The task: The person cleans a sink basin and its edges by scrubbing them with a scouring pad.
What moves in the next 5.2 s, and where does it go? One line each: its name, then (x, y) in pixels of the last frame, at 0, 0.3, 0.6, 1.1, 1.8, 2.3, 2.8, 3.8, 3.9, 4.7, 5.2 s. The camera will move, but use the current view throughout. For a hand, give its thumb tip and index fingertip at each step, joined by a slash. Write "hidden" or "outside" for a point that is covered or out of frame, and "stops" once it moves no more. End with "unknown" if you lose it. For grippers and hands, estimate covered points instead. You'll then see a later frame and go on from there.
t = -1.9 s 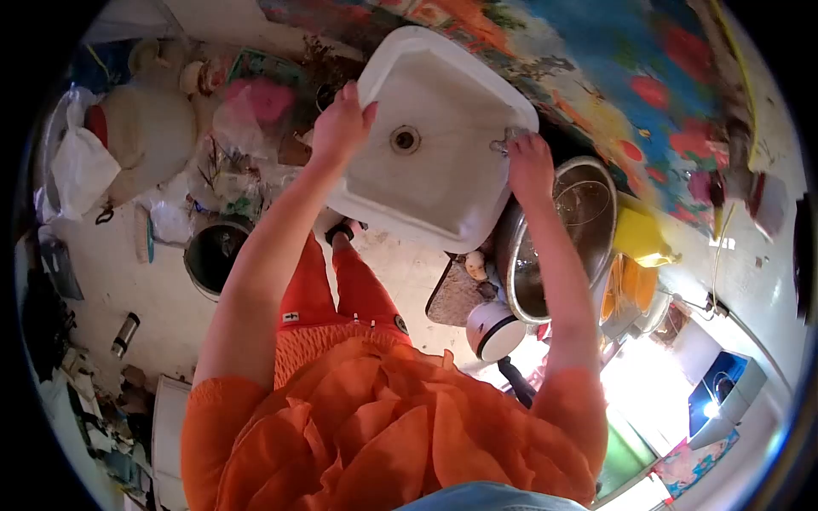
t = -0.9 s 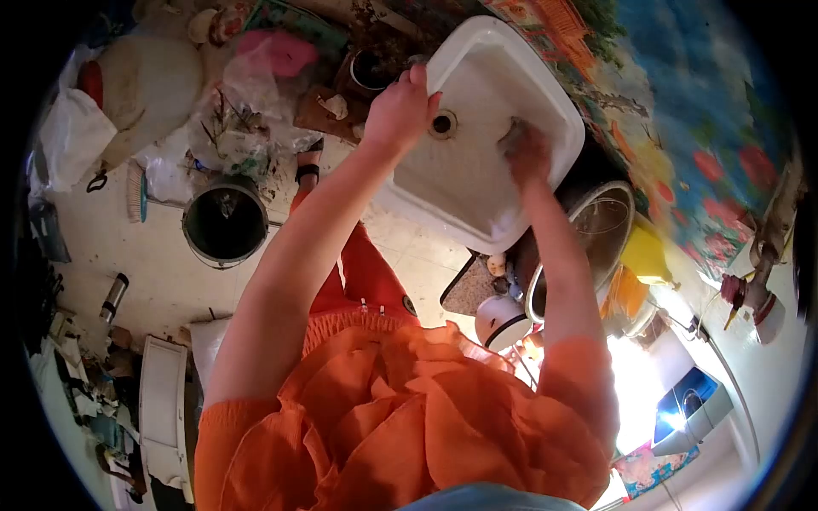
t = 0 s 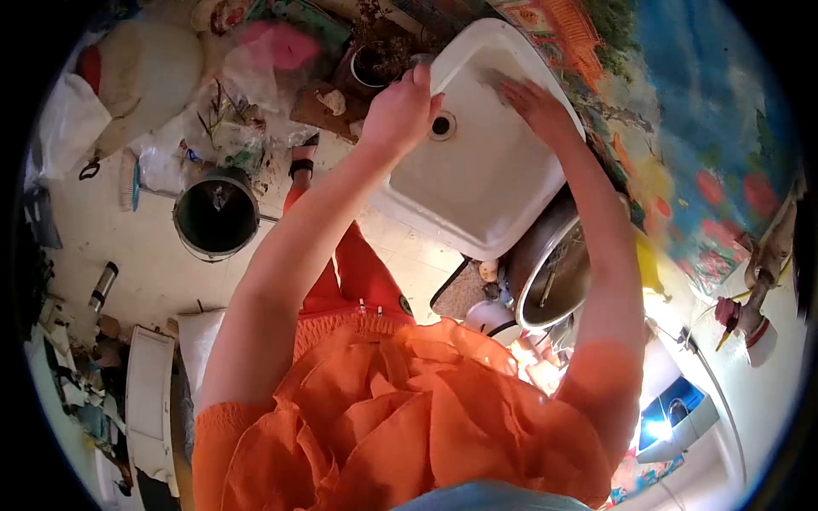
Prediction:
silver-grey scouring cloth: (498, 84) (511, 113) (489, 97) (457, 122) (393, 177) (462, 223) (475, 229) (551, 197) (599, 226) (581, 232) (387, 171)
left hand: (441, 105)/(421, 90) (440, 93)/(421, 77) (441, 93)/(421, 79) (443, 94)/(423, 77) (444, 94)/(421, 79) (447, 94)/(421, 76) (445, 91)/(419, 71) (446, 92)/(420, 72) (448, 91)/(422, 69) (450, 89)/(420, 71) (315, 67)/(327, 65)
right hand: (532, 111)/(512, 93) (531, 137)/(520, 119) (505, 120)/(497, 102) (426, 77)/(420, 72) (394, 165)/(390, 161) (435, 242)/(447, 218) (451, 248)/(452, 237) (554, 192)/(560, 185) (603, 225)/(607, 219) (572, 231)/(582, 220) (372, 198)/(382, 165)

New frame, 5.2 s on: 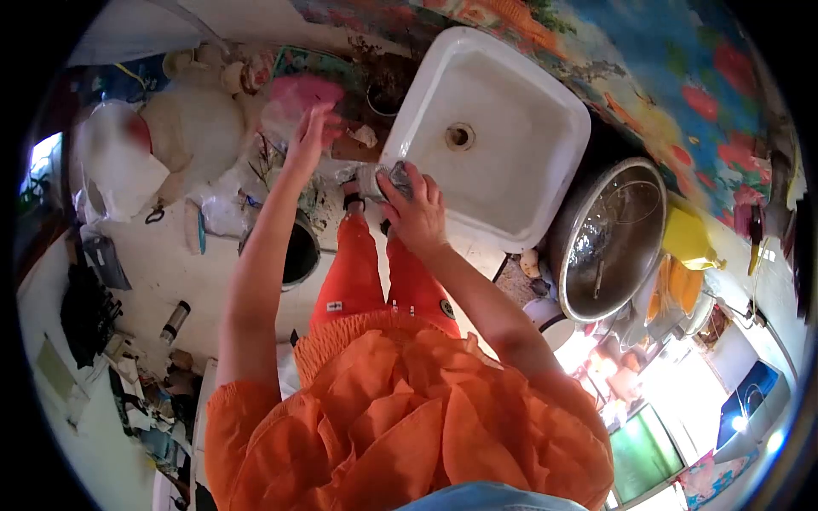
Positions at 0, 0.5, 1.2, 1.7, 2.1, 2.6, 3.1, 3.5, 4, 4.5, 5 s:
silver-grey scouring cloth: (397, 179) (437, 117) (607, 229) (595, 231) (595, 231) (595, 231) hidden hidden hidden hidden hidden
dark steel wool scourer: hidden hidden hidden (595, 229) (586, 223) (463, 142) (433, 158) (446, 158) (433, 179) (468, 187) (452, 153)
left hand: (319, 108)/(331, 105) (406, 138)/(392, 110) (417, 128)/(399, 106) stops
right hand: (389, 204)/(388, 174) (435, 99)/(433, 103) (607, 229)/(621, 212) (584, 232)/(601, 227) (581, 232)/(592, 224) (466, 145)/(471, 134) (434, 164)/(436, 161) (450, 162)/(450, 157) (432, 177)/(442, 177) (470, 189)/(468, 184) (456, 153)/(460, 155)

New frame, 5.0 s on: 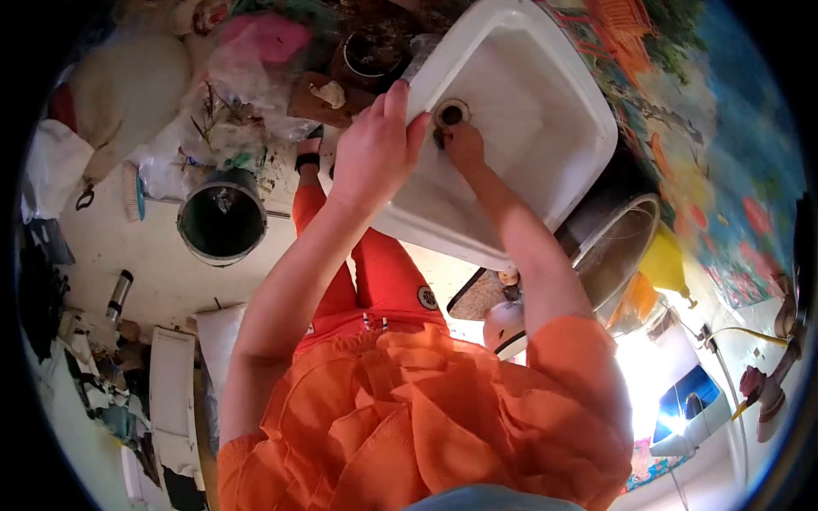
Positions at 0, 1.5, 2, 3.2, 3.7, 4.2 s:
dark steel wool scourer: (441, 135) (461, 118) (490, 98) (448, 104) (465, 110) (426, 109)
right hand: (445, 136)/(450, 138) (466, 126)/(467, 124) (488, 105)/(486, 102) (457, 109)/(456, 106) (465, 120)/(463, 114) (400, 114)/(408, 103)

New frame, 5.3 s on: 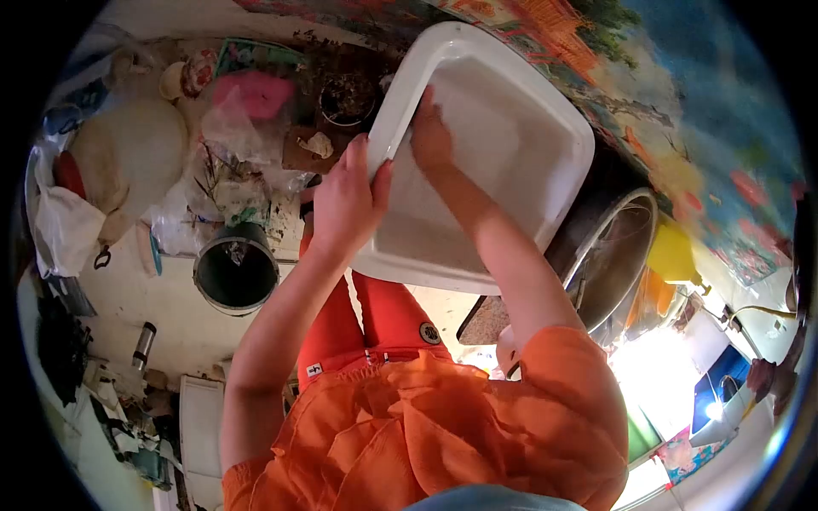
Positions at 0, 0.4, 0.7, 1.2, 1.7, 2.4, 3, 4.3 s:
dark steel wool scourer: (426, 113) (434, 100) (430, 115) (438, 121) (442, 119) (449, 107) (445, 134) (443, 143)
right hand: (419, 119)/(425, 99) (432, 105)/(436, 105) (432, 117)/(436, 116) (443, 127)/(450, 123) (447, 118)/(455, 112) (451, 111)/(453, 103) (465, 124)/(469, 122) (464, 136)/(471, 130)

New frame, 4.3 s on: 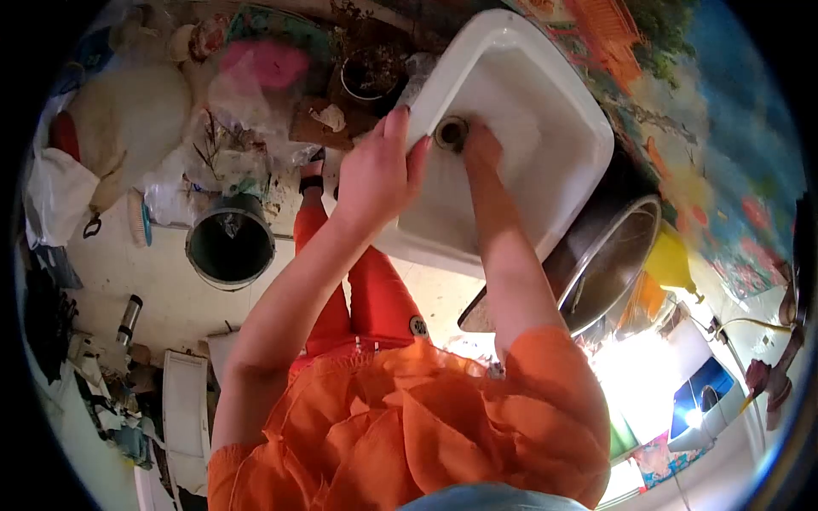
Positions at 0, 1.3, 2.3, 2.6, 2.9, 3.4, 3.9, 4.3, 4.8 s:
dark steel wool scourer: (465, 128) (529, 156) (517, 105) (506, 95) (530, 105) (566, 160) (571, 348) (650, 359) (681, 300)
left hand: (425, 143)/(405, 119) (424, 141)/(403, 124) (422, 141)/(404, 115) (425, 146)/(404, 119) (428, 141)/(406, 114) (428, 147)/(408, 109) (560, 358)/(584, 337) (652, 364)/(654, 354) (701, 300)/(702, 310)
right hand: (487, 123)/(494, 118) (516, 165)/(520, 158) (508, 97)/(502, 89) (506, 100)/(502, 92) (529, 115)/(524, 103) (572, 177)/(569, 164) (569, 356)/(575, 334) (644, 363)/(652, 347) (683, 307)/(683, 299)

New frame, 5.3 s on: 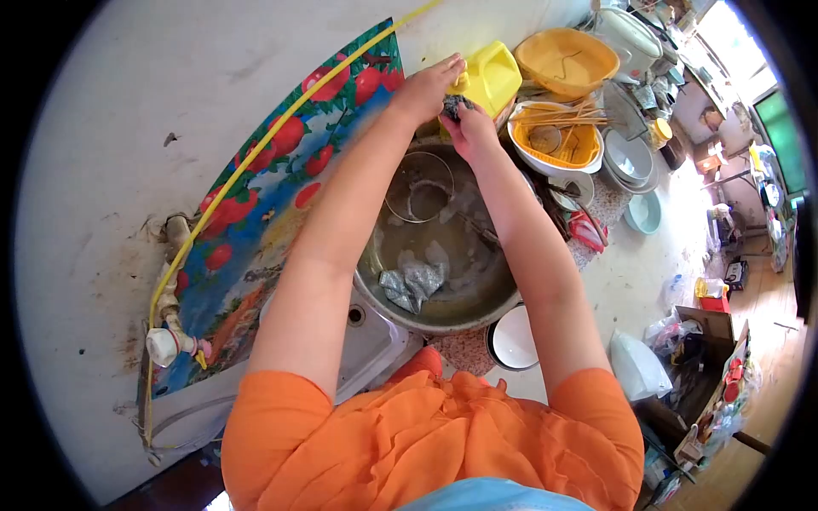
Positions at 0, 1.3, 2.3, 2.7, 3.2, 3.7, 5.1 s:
dark steel wool scourer: (455, 107) (383, 165) (329, 277) (308, 286) (302, 291) (301, 304) (327, 276)
left hand: (435, 89)/(464, 63) (361, 275)/(353, 243) (304, 371)/(288, 368) stops
right hand: (459, 104)/(456, 97) (385, 161)/(382, 150) (329, 275)/(324, 268) (303, 283)/(304, 280) (296, 289)/(297, 288) (296, 305)/(298, 293) (320, 291)/(324, 278)

